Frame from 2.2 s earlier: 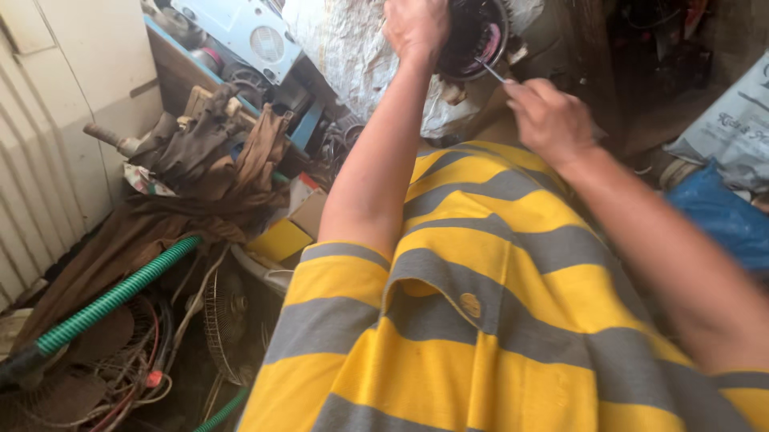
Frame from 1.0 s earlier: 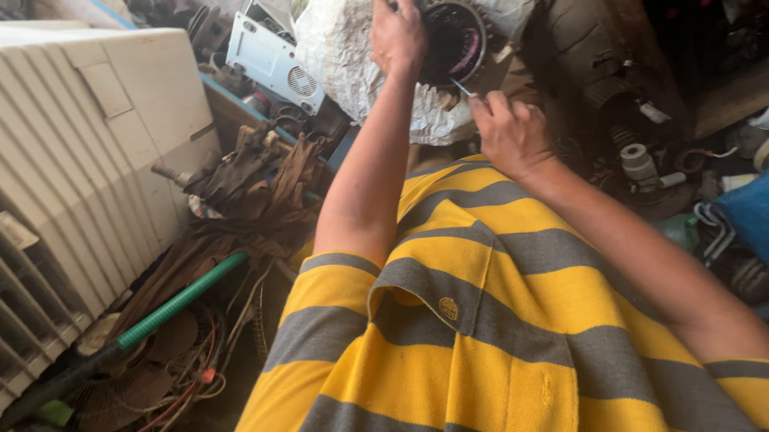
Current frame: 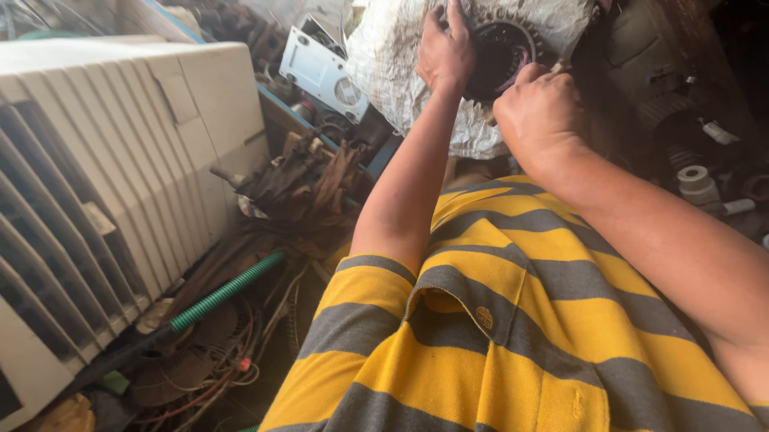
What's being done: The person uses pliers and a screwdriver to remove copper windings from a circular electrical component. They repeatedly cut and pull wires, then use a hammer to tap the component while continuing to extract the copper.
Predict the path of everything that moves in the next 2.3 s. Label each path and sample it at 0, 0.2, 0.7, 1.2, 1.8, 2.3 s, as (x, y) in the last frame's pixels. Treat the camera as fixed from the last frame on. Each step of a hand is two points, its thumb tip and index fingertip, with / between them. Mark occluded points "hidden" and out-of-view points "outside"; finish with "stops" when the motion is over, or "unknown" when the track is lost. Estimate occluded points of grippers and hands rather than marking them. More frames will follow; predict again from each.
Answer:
round finned motor housing with copper windings: (500, 58) (500, 59) (503, 66) (482, 67) (488, 71) (479, 76)
red-handled screwdriver: (538, 80) (542, 75) (555, 73) hidden hidden hidden
left hand: outside outside (481, 51)/(427, 16) (502, 105)/(435, 52) (495, 100)/(444, 69) (501, 108)/(438, 71)
right hand: (522, 104)/(531, 95) (549, 111)/(553, 108) (531, 79)/(547, 59) (514, 83)/(504, 32) (507, 84)/(519, 54) (510, 89)/(496, 48)

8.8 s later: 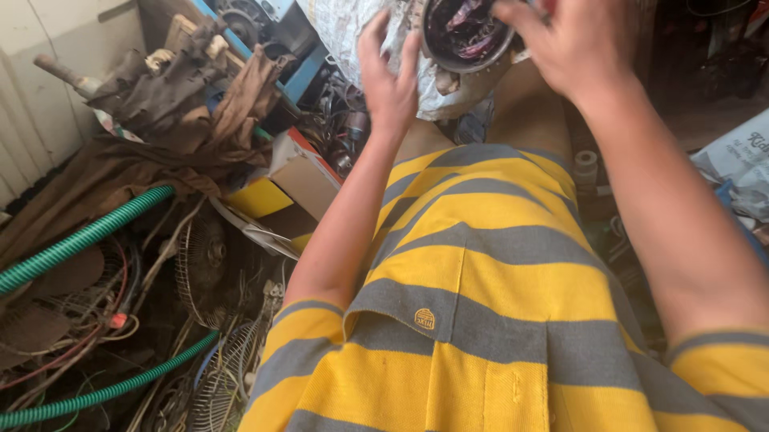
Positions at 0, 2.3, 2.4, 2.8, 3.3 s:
round finned motor housing with copper windings: hidden hidden (458, 5) outside outside

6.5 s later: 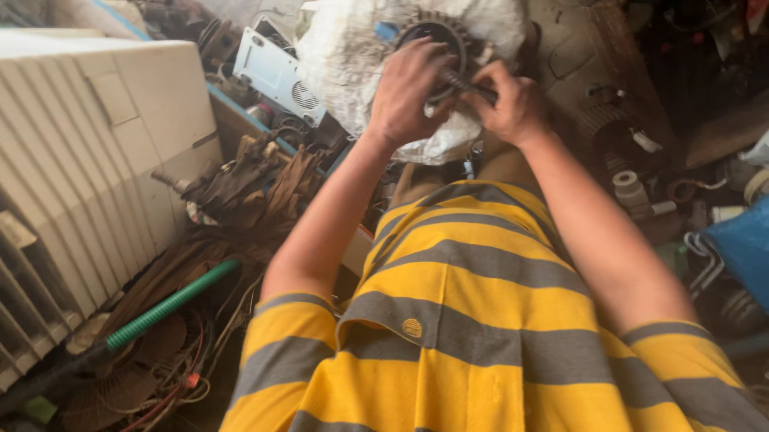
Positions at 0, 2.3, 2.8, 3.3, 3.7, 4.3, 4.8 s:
round finned motor housing with copper windings: (430, 54) (421, 60) stops
dark steel chisel: (470, 88) (499, 93) (499, 91) (499, 88) (498, 84) (326, 140) (335, 141)
wooden-handled hammer: hidden (550, 138) (604, 142) (640, 173) (580, 138) (517, 88) (465, 62)
left hand: (441, 94)/(439, 50) (487, 79)/(498, 55) (481, 79)/(485, 55) (481, 75)/(485, 52) (484, 73)/(488, 51) (340, 131)/(357, 133) (343, 136)/(363, 134)
right hand: (464, 89)/(483, 74) (542, 167)/(538, 170) (587, 189)/(567, 194) (579, 190)/(554, 187) (563, 174)/(546, 192) (501, 124)/(511, 120) (480, 80)/(501, 96)

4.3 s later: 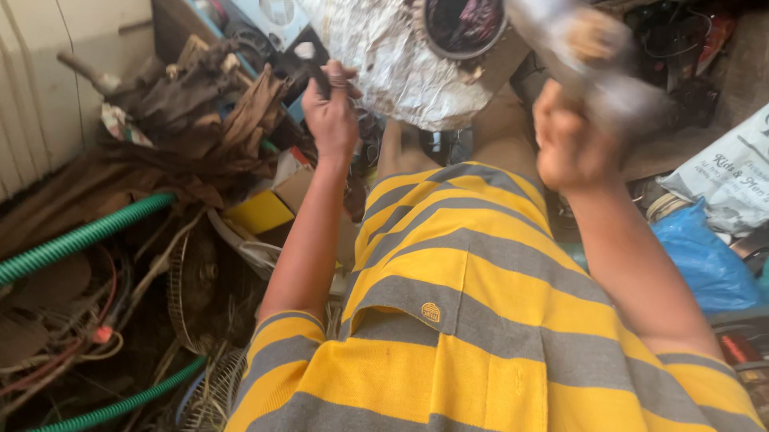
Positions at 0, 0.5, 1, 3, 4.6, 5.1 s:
round finned motor housing with copper windings: (461, 22) (461, 22) (461, 22) (461, 22) (442, 15) (459, 16)
dark steel chisel: (316, 71) (328, 75) (359, 45) hidden hidden hidden
wooden-handled hammer: (577, 72) (507, 25) (485, 77) outside hidden hidden
left hand: (337, 65)/(354, 73) (343, 71)/(361, 76) (375, 47)/(387, 56) unknown
right hand: (556, 108)/(548, 105) (523, 50)/(530, 75) (487, 90)/(509, 82) outside unknown

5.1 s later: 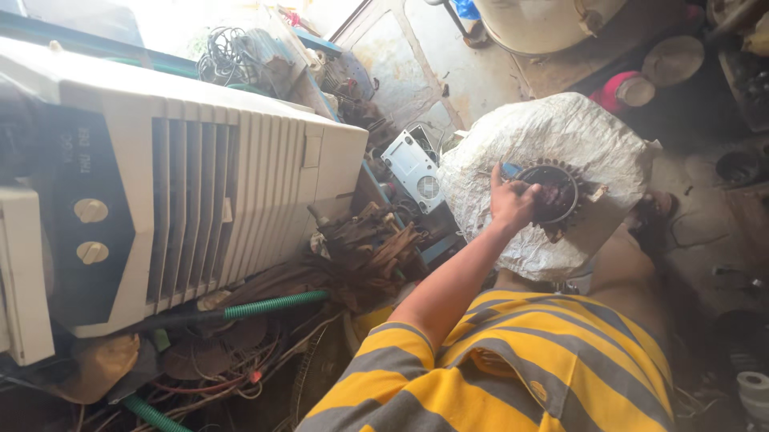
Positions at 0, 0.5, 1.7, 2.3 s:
orange-handled cutting pliers: hidden hidden (753, 220) (611, 228)
left hand: (546, 182)/(537, 184) (569, 207)/(531, 187) (551, 205)/(543, 204) (538, 189)/(551, 192)

